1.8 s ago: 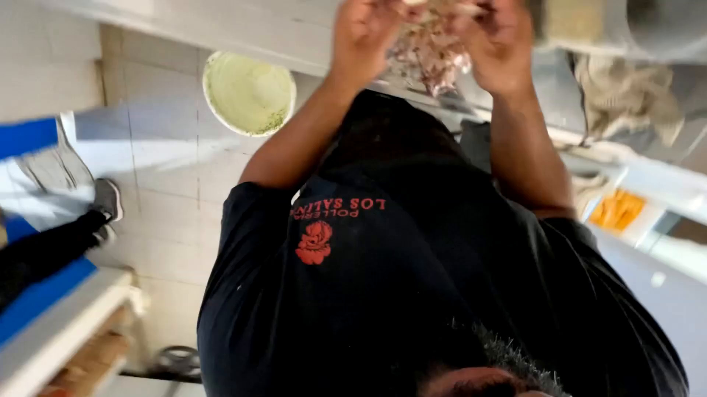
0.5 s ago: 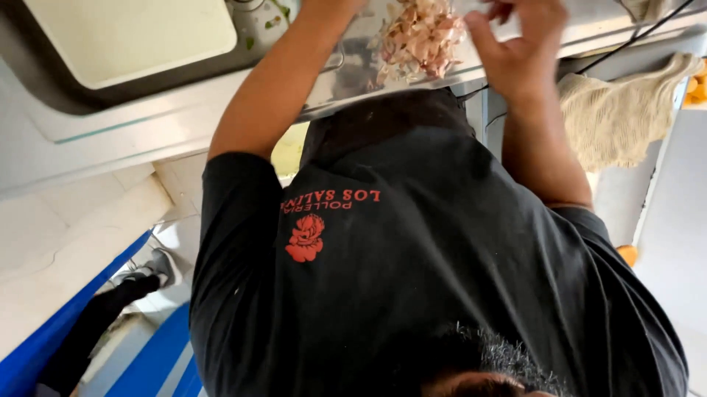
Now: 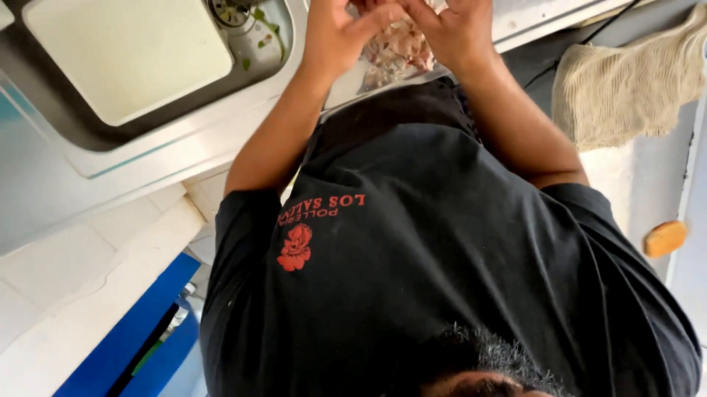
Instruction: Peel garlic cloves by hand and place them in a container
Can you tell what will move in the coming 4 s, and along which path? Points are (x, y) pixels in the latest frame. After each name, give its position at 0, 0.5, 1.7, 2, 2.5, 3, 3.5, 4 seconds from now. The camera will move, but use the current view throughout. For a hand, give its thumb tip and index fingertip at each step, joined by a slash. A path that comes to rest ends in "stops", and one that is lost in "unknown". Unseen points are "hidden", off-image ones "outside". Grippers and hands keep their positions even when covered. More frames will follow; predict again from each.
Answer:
garlic clove: hidden (400, 23) (404, 4) outside (379, 1) (386, 4) (383, 1) (379, 8)
left hand: (398, 9)/(380, 1) (396, 29)/(380, 40) (398, 6)/outside outside (368, 7)/outside (371, 6)/outside (370, 1)/outside (371, 17)/(372, 9)

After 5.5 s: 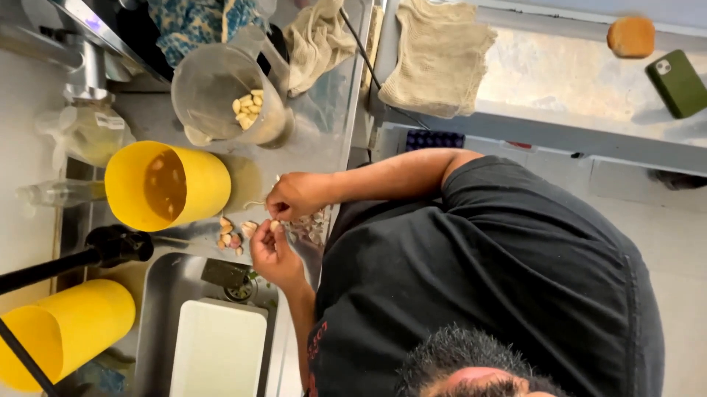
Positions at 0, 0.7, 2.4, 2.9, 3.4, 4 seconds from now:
left hand: (277, 228)/(265, 225) (276, 229)/(268, 224) (272, 228)/(268, 226) (267, 230)/(267, 224) (259, 231)/(259, 228) (262, 233)/(253, 233)
right hand: (277, 221)/(278, 216) (279, 224)/(278, 217) (272, 224)/(273, 218) (288, 203)/(291, 201) (279, 208)/(289, 203) (271, 207)/(281, 206)

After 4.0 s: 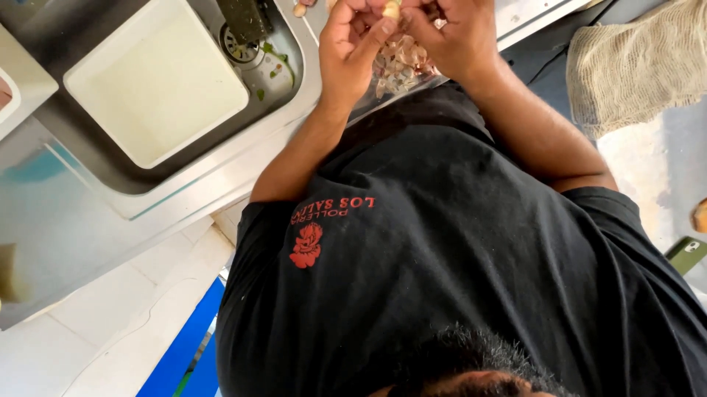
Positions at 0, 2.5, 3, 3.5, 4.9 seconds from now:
left hand: (390, 22)/(380, 10) (295, 17)/(289, 8) unknown
right hand: (409, 6)/(418, 18) (404, 23)/(402, 24) (409, 41)/(422, 37) (459, 40)/(432, 33) (404, 30)/(414, 21)

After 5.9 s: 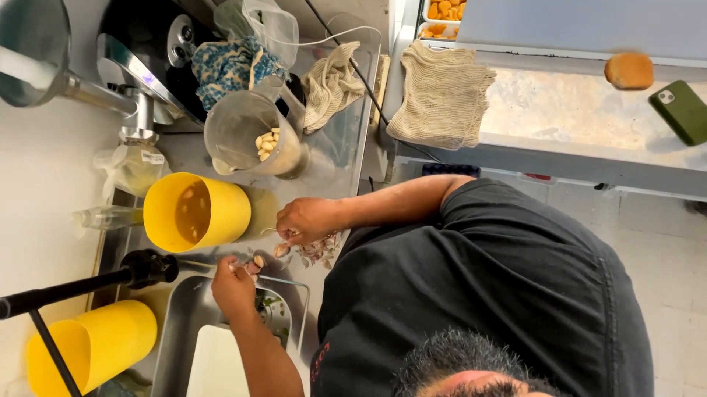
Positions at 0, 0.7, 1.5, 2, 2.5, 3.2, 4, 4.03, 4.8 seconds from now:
garlic clove: (239, 265) (277, 251) (277, 250) (279, 248) (279, 245) (278, 248) (277, 248) (277, 246) (268, 252)
left hand: (235, 265)/(235, 261) (279, 255)/(271, 255) (278, 254)/(276, 254) (269, 254)/(257, 257) (280, 251)/(272, 251) (274, 253)/(266, 253) (276, 249)/(270, 249) (277, 249)/(271, 248) (266, 260)/(262, 253)
right hand: (287, 246)/(287, 238) (278, 251)/(274, 245) (281, 250)/(285, 245) (282, 248)/(280, 244) (279, 248)/(279, 243) (284, 249)/(288, 244) (280, 251)/(278, 244) (280, 251)/(278, 244) (295, 227)/(296, 229)

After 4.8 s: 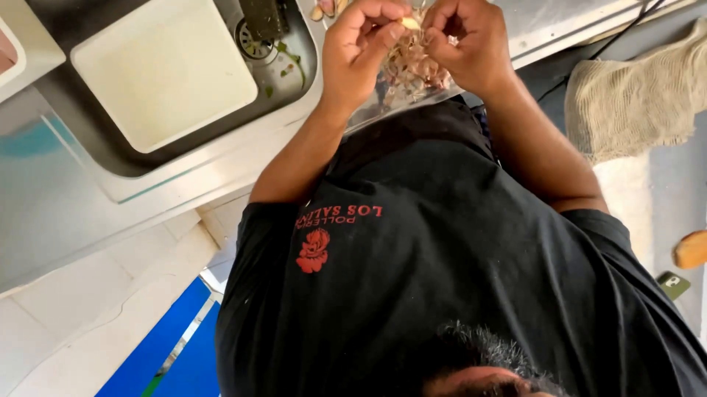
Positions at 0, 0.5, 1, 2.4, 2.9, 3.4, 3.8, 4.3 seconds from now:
garlic clove: hidden hidden hidden hidden hidden (398, 43) (403, 66) (391, 45)
left hand: (399, 26)/(402, 14) (411, 37)/(405, 23) (410, 41)/(408, 20) unknown
right hand: (431, 31)/(434, 35) (417, 20)/(421, 24) (418, 38)/(426, 28) unknown

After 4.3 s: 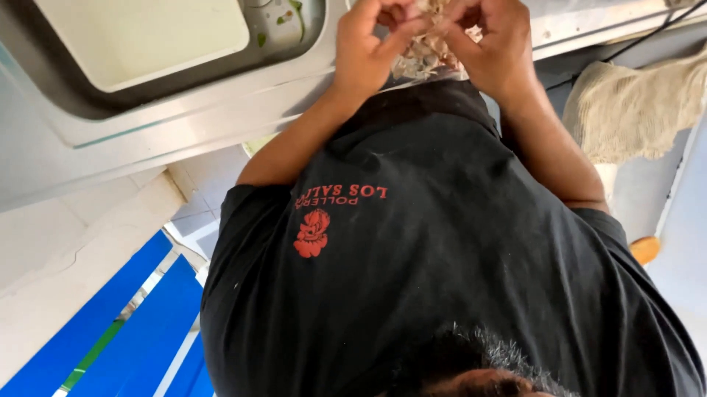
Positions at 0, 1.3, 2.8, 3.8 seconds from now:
garlic clove: (423, 8) hidden (437, 27) (426, 23)
left hand: (423, 22)/(410, 12) (425, 36)/(423, 35) (434, 39)/(432, 29) (425, 31)/(418, 23)

